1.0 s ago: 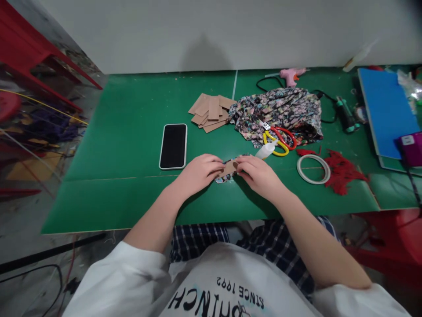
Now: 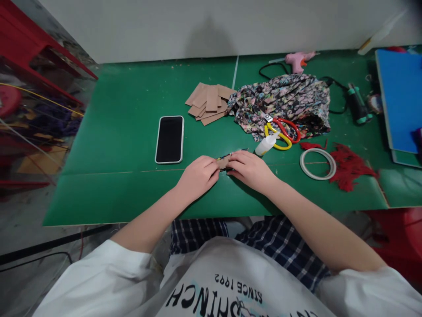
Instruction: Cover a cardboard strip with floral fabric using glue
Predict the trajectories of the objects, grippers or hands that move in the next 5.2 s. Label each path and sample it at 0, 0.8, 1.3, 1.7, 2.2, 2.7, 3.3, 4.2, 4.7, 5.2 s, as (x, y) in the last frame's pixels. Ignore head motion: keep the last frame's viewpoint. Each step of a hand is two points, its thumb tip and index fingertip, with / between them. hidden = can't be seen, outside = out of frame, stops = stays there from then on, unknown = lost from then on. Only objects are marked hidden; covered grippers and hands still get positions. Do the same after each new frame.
cardboard strip on floral fabric piece: (224, 163) (221, 163) (221, 162) (226, 161) (228, 160) (230, 163) (228, 163) (220, 167) (218, 169) (217, 170)
white glue bottle with yellow label: (266, 144) (266, 144) (266, 144) (266, 144) (266, 144) (269, 142) (269, 142) (226, 153) (223, 156) (222, 159)
left hand: (220, 170)/(220, 170) (234, 204)/(230, 178) (233, 193)/(230, 175) (236, 187)/(230, 168) (236, 184)/(229, 166) (218, 178)/(218, 166) (217, 157)/(218, 155) (210, 158)/(210, 153) (213, 158)/(212, 155) (213, 160)/(214, 160)
right hand: (230, 171)/(228, 168) (227, 166)/(228, 167) (231, 163)/(226, 163) (239, 169)/(235, 164) (243, 165)/(239, 165) (262, 153)/(272, 134) (265, 141)/(271, 131) (214, 148)/(223, 155) (210, 153)/(219, 156) (209, 155)/(217, 158)

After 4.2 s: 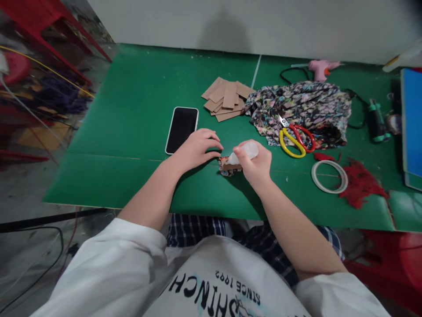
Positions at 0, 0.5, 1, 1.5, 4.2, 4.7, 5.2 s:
cardboard strip on floral fabric piece: (231, 166) (230, 168) (228, 169) (232, 167) (240, 163) stops
white glue bottle with yellow label: (243, 153) (240, 156) (238, 158) (248, 156) (225, 141) (225, 142) (218, 134)
left hand: (222, 155)/(223, 151) (225, 156)/(224, 153) (225, 158)/(225, 158) (226, 160)/(226, 159) (232, 152)/(226, 143) (232, 154)/(225, 143) (226, 145)/(221, 129)
right hand: (232, 147)/(238, 154) (228, 151)/(233, 155) (226, 153)/(231, 157) (243, 146)/(243, 151) unknown

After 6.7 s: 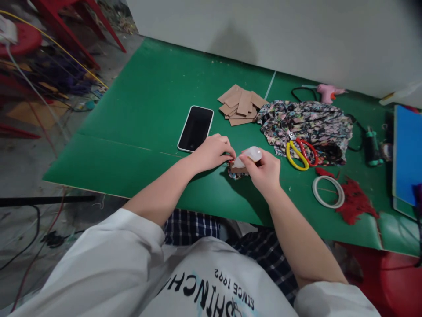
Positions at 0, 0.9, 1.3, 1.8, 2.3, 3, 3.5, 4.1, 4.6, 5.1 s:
cardboard strip on floral fabric piece: (238, 170) (237, 172) (235, 172) (236, 173) (236, 172) (241, 170) (246, 168) (246, 167) (242, 171) (239, 171)
white glue bottle with yellow label: (248, 158) (247, 160) (246, 162) (248, 163) (251, 165) (260, 162) (277, 160) (274, 157) (253, 158) (250, 158)
right hand: (241, 156)/(244, 160) (239, 160)/(241, 161) (238, 161)/(240, 163) (238, 164)/(241, 164) (244, 164)/(245, 164) (256, 158)/(255, 156) (269, 152)/(271, 147) (264, 157)/(266, 145) (245, 159)/(248, 154) (241, 157)/(246, 160)

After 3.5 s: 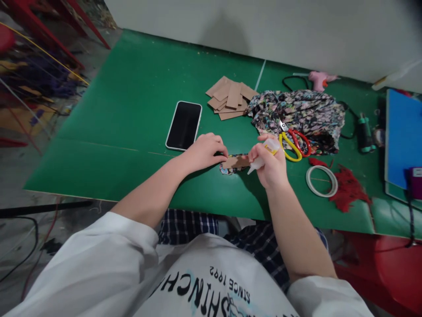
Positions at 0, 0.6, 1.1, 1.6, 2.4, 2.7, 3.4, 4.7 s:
cardboard strip on floral fabric piece: (237, 163) (237, 162) (233, 166) (231, 166) (228, 167) (227, 168) (226, 168) (231, 165)
white glue bottle with yellow label: (266, 152) (263, 149) (243, 152) (239, 152) (237, 155) (236, 155) (237, 159) (244, 158)
right hand: (258, 145)/(260, 140) (252, 150)/(254, 138) (233, 154)/(238, 148) (230, 152)/(236, 155) (228, 157)/(236, 160) (227, 156)/(234, 160) (227, 160)/(232, 162) (236, 156)/(242, 162)

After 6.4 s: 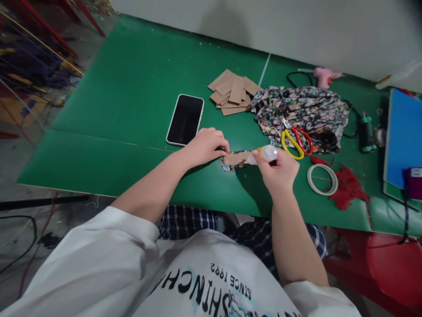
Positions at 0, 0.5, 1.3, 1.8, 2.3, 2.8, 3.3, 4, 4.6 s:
cardboard strip on floral fabric piece: (239, 159) (231, 163) (242, 159) (241, 159) (242, 159) (241, 159) (233, 161) (228, 164) (237, 160)
white glue bottle with yellow label: (264, 155) (246, 157) (286, 157) (270, 157) (276, 158) (275, 156) (251, 155) (239, 152) (258, 152)
right hand: (254, 152)/(261, 160) (235, 155)/(244, 163) (280, 152)/(283, 152) (262, 155)/(267, 154) (266, 156)/(272, 158) (262, 153)/(268, 158) (236, 154)/(245, 159) (229, 152)/(237, 156) (245, 151)/(253, 156)

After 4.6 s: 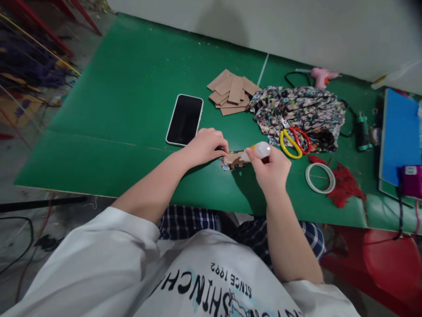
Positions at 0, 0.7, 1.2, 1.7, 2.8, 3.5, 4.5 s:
cardboard strip on floral fabric piece: (237, 159) (228, 163) (231, 162) (238, 159) (241, 159) stops
white glue bottle with yellow label: (257, 151) (239, 153) (245, 152) (265, 150) (276, 157) (267, 160) (294, 153)
left hand: (227, 154)/(226, 154) (227, 153)/(225, 153) (227, 153)/(225, 153) (227, 155)/(226, 154) (227, 155)/(226, 154) (227, 154)/(226, 154) (227, 174)/(225, 173)
right hand: (244, 150)/(252, 156) (233, 152)/(238, 156) (236, 151)/(243, 155) (256, 148)/(262, 155) (268, 153)/(274, 160) (259, 158)/(265, 159) (281, 158)/(294, 150)

